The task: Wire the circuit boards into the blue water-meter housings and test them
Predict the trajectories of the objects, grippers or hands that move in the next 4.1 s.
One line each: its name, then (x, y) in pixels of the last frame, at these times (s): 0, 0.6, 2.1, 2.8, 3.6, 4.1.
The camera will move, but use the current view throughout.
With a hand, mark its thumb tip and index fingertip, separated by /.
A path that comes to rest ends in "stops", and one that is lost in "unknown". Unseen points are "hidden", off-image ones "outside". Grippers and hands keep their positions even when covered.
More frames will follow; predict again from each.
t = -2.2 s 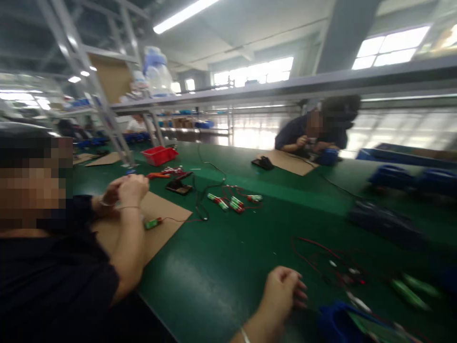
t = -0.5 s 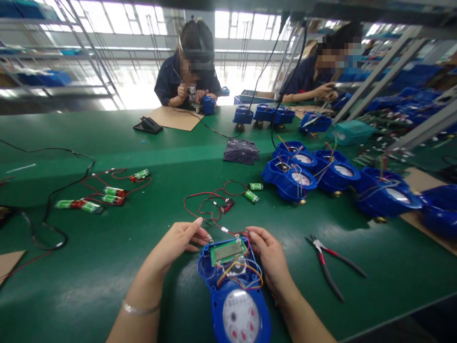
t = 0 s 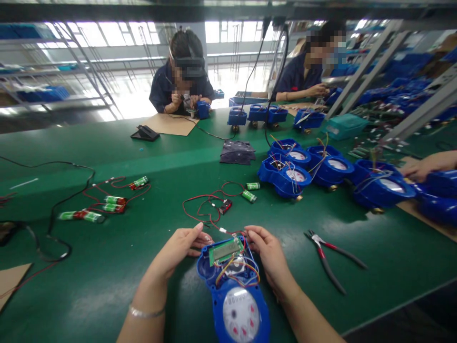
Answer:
blue water-meter housing with white dial: (233, 291) (233, 291) (233, 291) (230, 307) outside outside
green circuit board with LCD and plug lead: (226, 251) (226, 251) (219, 258) (227, 253) (193, 275) (169, 290)
red and black test lead with small red display: (207, 209) (207, 208) (219, 202) (203, 206) stops
left hand: (206, 221)/(212, 241) (216, 228)/(221, 231) (170, 194)/(192, 200) (214, 262)/(215, 254) outside (117, 332)/(150, 280)
right hand: (246, 229)/(244, 229) (245, 227)/(242, 225) (221, 218)/(231, 220) (232, 261)/(228, 254) outside (172, 299)/(180, 280)

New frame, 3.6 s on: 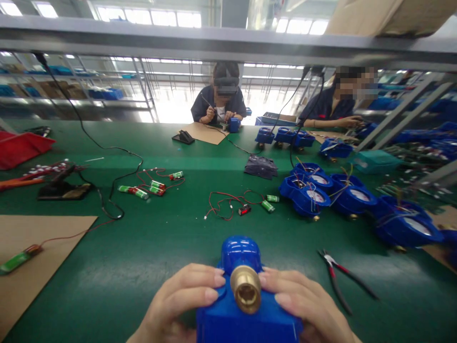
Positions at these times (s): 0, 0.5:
blue water-meter housing with white dial: (245, 297) (190, 287)
green circuit board with LCD and plug lead: (219, 253) (201, 258)
left hand: (218, 342)/(216, 300) (173, 267)/(183, 250)
right hand: (269, 340)/(278, 302) (205, 263)/(204, 257)

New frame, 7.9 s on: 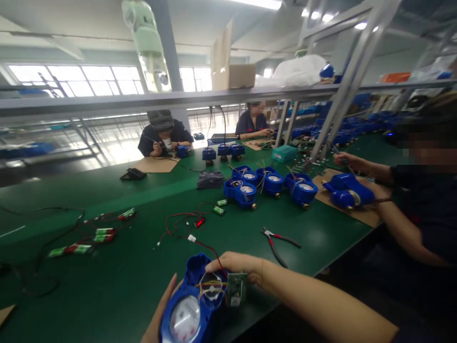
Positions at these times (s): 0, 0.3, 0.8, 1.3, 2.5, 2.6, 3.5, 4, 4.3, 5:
blue water-meter housing with white dial: (191, 301) (191, 292) (195, 295) (194, 299) (190, 287) stops
green circuit board with LCD and plug lead: (236, 289) (219, 255) (218, 251) (214, 246) (180, 261) (180, 261) (179, 264) stops
left hand: (181, 319)/(174, 274) (204, 318)/(177, 271) (211, 319)/(171, 285) (210, 319)/(168, 292) (176, 275)/(165, 251) (177, 276)/(165, 251) (178, 278)/(162, 254) (176, 276)/(161, 253) (178, 274)/(163, 251) (175, 277)/(157, 252)
right hand: (207, 268)/(209, 277) (189, 243)/(189, 258) (187, 238)/(187, 248) (203, 252)/(210, 239) (188, 251)/(186, 244) (189, 252)/(186, 244) (187, 254)/(184, 245) (189, 256)/(186, 247) (188, 257)/(184, 246) (189, 265)/(185, 240)

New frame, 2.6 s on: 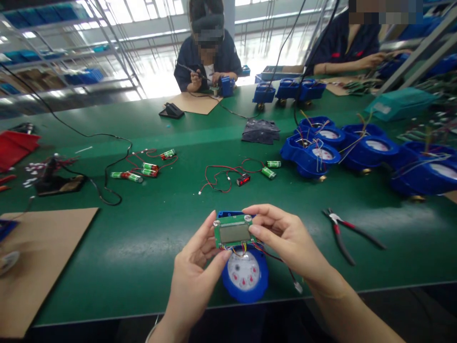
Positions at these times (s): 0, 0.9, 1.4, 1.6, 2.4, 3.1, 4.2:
green circuit board with LCD and plug lead: (233, 232) (232, 235) (234, 237) (233, 236) (235, 240) (245, 274) (241, 251)
left hand: (230, 248)/(214, 213) (231, 251)/(210, 215) (230, 250)/(211, 215) (233, 250)/(214, 215) (228, 249)/(209, 217) (229, 270)/(229, 286) (229, 258)/(222, 238)
right hand: (247, 226)/(241, 214) (246, 230)/(238, 214) (249, 235)/(243, 218) (248, 235)/(242, 218) (249, 245)/(247, 214) (261, 253)/(256, 260) (259, 254)/(266, 241)

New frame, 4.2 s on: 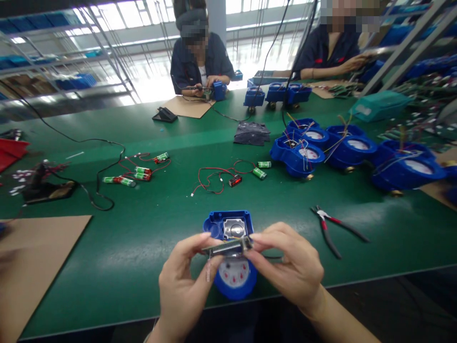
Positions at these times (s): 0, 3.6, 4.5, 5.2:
green circuit board with LCD and plug lead: (228, 248) hidden (203, 220) (218, 215)
left hand: (217, 255)/(210, 236) outside/(54, 152) (179, 211)/(187, 197) (200, 189)/(202, 195)

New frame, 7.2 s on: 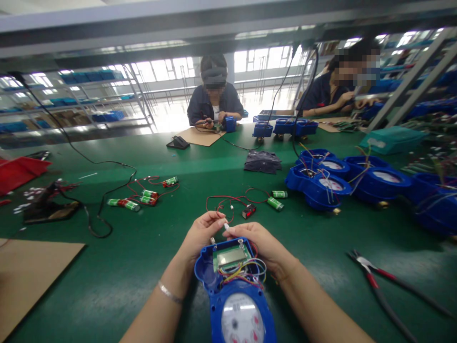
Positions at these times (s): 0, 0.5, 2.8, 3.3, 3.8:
green circuit board with LCD and plug lead: (231, 256) (231, 256) (225, 258) (221, 258) (226, 258)
red and black test lead with small red display: (228, 208) (228, 208) (236, 213) stops
left hand: (227, 220)/(223, 217) (230, 222)/(226, 218) (207, 251)/(212, 255) stops
right hand: (226, 229)/(224, 237) (225, 229)/(225, 238) (243, 244)/(239, 259) unknown

